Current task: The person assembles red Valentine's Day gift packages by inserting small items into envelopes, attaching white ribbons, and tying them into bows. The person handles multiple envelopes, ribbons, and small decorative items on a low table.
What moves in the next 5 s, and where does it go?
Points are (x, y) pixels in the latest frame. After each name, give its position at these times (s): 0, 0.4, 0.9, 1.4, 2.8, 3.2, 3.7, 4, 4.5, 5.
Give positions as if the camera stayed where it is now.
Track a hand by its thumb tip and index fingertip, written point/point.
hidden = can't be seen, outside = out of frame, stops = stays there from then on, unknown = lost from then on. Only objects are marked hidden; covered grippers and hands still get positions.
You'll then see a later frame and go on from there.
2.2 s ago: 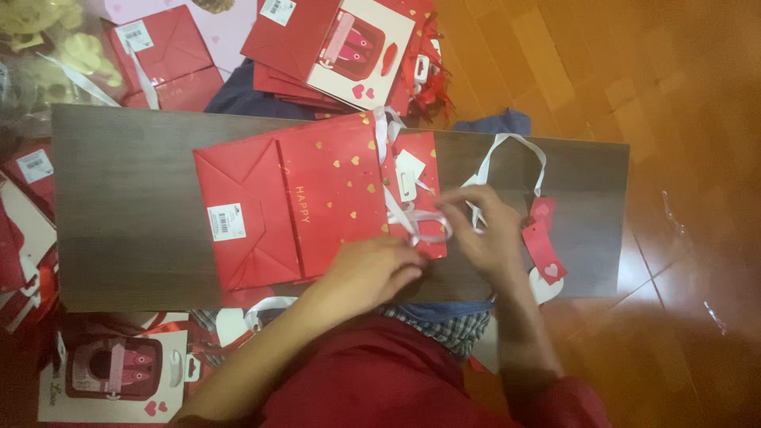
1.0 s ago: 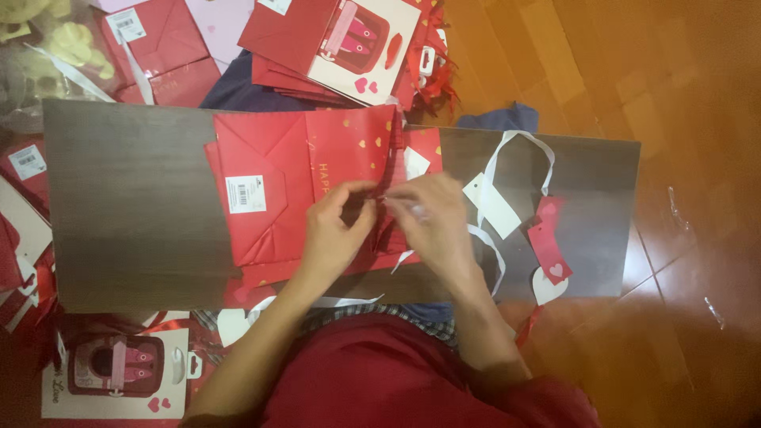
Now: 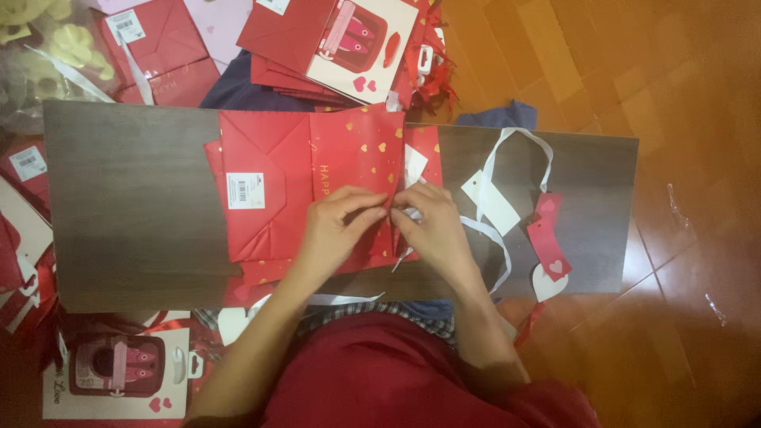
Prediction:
white ribbon: (478, 226) (480, 225) (335, 196) (345, 179) (370, 215) (373, 201) (411, 168) (404, 175) (393, 208) (386, 225)
left hand: (382, 213)/(384, 194) (374, 209)/(373, 204) (286, 142)/(294, 137) (305, 145)/(314, 146) (381, 168)/(375, 167) (372, 155)/(378, 153) (408, 198)/(383, 141) (387, 189)/(379, 132) (369, 182)/(376, 166) (370, 206)/(369, 191)
right hand: (394, 214)/(398, 206) (395, 202)/(401, 204) (391, 198)/(395, 184) (385, 197)/(387, 191) (398, 173)/(393, 153) (418, 158)/(414, 152) (471, 157)/(464, 147) (445, 174)/(456, 147) (407, 200)/(402, 186) (391, 204)/(392, 194)

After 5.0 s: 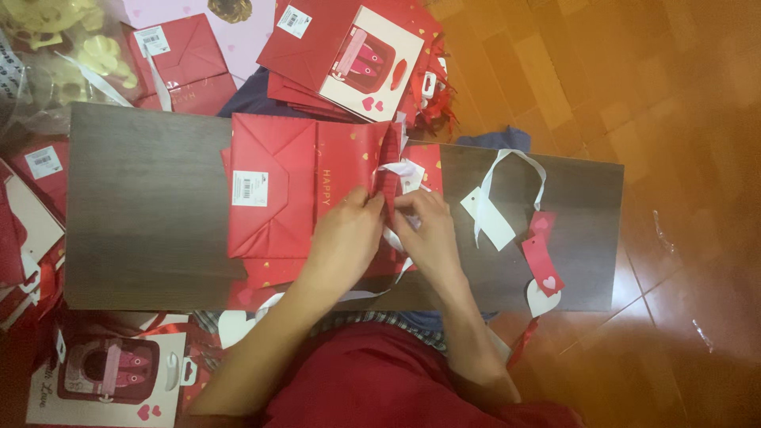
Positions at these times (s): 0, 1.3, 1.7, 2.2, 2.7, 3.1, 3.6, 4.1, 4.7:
white ribbon: (391, 235) (390, 238) (390, 236) (395, 236) (396, 170) (389, 157) (389, 163) (388, 159) (381, 170)
left hand: (377, 216)/(377, 203) (378, 218)/(377, 216) (382, 215)/(380, 209) (386, 217)/(386, 209) (381, 217)/(384, 172) (386, 183)/(381, 174) (385, 184)/(378, 180) (383, 188)/(380, 182) (384, 191)/(374, 190)
right hand: (396, 216)/(398, 206) (399, 218)/(397, 210) (401, 217)/(404, 206) (409, 212)/(412, 209) (416, 192)/(417, 175) (400, 198)/(399, 180) (401, 198)/(401, 188) stops

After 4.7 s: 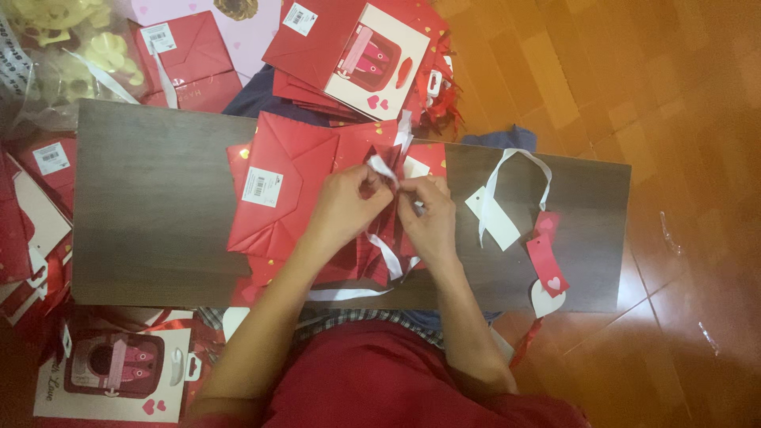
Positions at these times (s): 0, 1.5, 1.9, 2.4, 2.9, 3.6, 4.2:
red Valentine's gift bag with gold hearts: (319, 193) (319, 200) (313, 206) (307, 216) (309, 221) (320, 219) (331, 243)
white ribbon: (383, 169) (386, 183) (389, 190) (388, 192) (384, 203) (377, 222) (409, 232)
left hand: (386, 190)/(375, 189) (378, 202)/(364, 186) (375, 199)/(368, 170) (375, 203)/(368, 159) (377, 228)/(377, 168) (368, 228)/(353, 158) (379, 286)/(363, 243)
right hand: (402, 198)/(403, 188) (442, 192)/(443, 175) (393, 252)/(383, 225) (407, 240)/(409, 199) (380, 282)/(386, 200) (415, 254)/(411, 214) (416, 236)/(441, 211)

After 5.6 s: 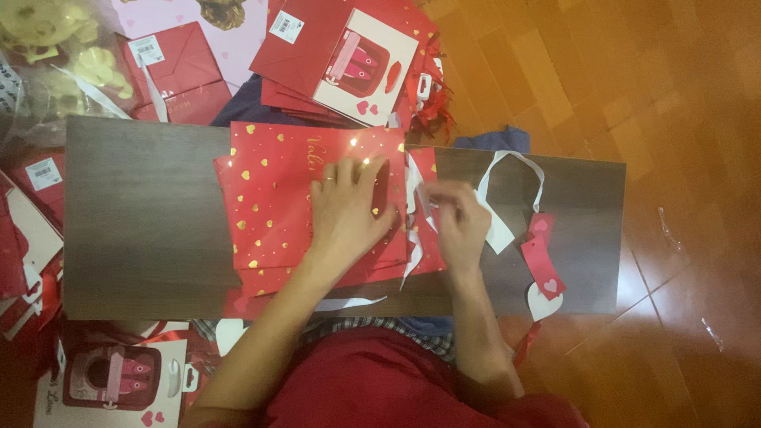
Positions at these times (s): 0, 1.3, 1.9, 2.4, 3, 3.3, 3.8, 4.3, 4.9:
red Valentine's gift bag with gold hearts: (316, 196) (311, 178) (316, 176) stops
white ribbon: (426, 208) (457, 225) (412, 195) (407, 203) (359, 170) (358, 163) (365, 184) (368, 193) (366, 192)
left hand: (397, 211)/(377, 158) (379, 168)/(374, 140) (376, 198)/(388, 172) (387, 204)/(381, 195) (319, 139)/(322, 141) (320, 128)/(324, 126) (363, 147)/(367, 136) (373, 163)/(371, 161) (372, 165)/(363, 164)
right hand: (438, 195)/(427, 186) (392, 180)/(394, 173) (399, 201)/(403, 192) (401, 200)/(401, 190) (409, 207)/(387, 178) (407, 207)/(390, 197) (397, 189)/(410, 131) (396, 191)/(407, 137) (396, 195)/(396, 144)

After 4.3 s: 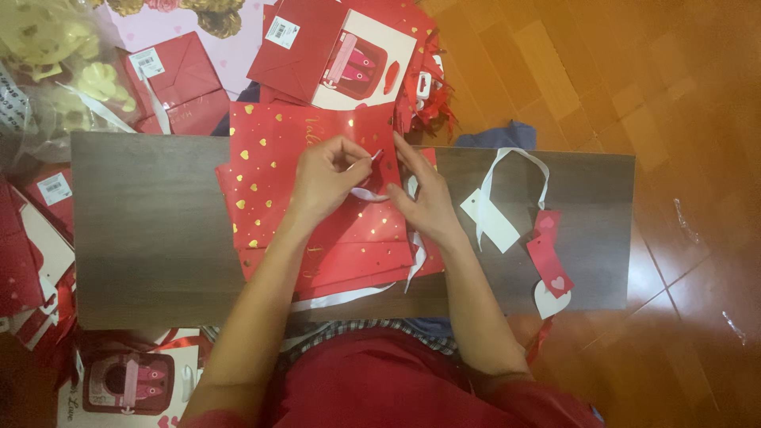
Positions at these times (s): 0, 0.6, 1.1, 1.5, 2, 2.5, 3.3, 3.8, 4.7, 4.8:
red Valentine's gift bag with gold hearts: (315, 175) (313, 178) (313, 177) (314, 177) (315, 179) (314, 178) (318, 179) (307, 173) (302, 165) (306, 165)
white ribbon: (363, 193) (360, 192) (360, 190) (361, 188) (363, 187) (363, 177) (402, 159) (384, 168) (385, 168) (379, 160)
left hand: (366, 162)/(364, 161) (364, 164)/(355, 164) (364, 163)/(357, 164) (362, 160)/(358, 160) (372, 155)/(366, 157) (364, 132)/(367, 152) (403, 188)/(381, 139) (369, 178)/(359, 130) (356, 198)/(358, 136) (355, 193)/(349, 129)
right hand: (390, 190)/(398, 135) (390, 194)/(386, 143) (393, 194)/(385, 146) (393, 195)/(386, 145) (399, 185)/(387, 154) (394, 163)/(393, 152) (449, 149)/(444, 145) (391, 217)/(387, 212) (404, 211)/(400, 189) (402, 222)/(435, 167)

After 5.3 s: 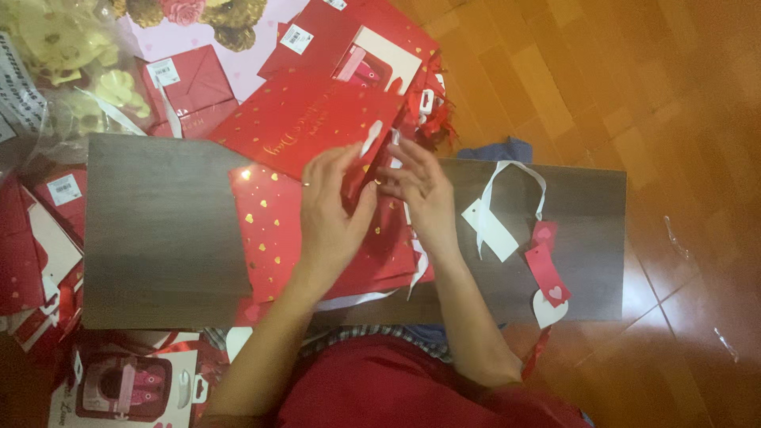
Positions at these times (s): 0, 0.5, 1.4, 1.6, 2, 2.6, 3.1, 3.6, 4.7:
red Valentine's gift bag with gold hearts: (309, 128) (308, 114) (347, 65) stops
white ribbon: (372, 137) (361, 127) (406, 73) stops
white ribbon: hidden (398, 161) (398, 161) (405, 175) (387, 160) (384, 169) (382, 168) (384, 164) (342, 234)
left hand: (372, 189)/(357, 148) (345, 171)/(344, 139) (399, 209)/(383, 166) (394, 192)/(387, 188) (376, 180)/(373, 179) (372, 187)/(368, 187) (370, 185)/(365, 187) (373, 184)/(363, 182) (361, 215)/(343, 199)
right hand: (405, 181)/(404, 143) (415, 183)/(407, 168) (425, 183)/(422, 171) (427, 180)/(424, 167) (423, 191)/(408, 180) (391, 197)/(392, 175) (389, 197)/(390, 181) (392, 201)/(391, 186) (392, 194)/(389, 189)

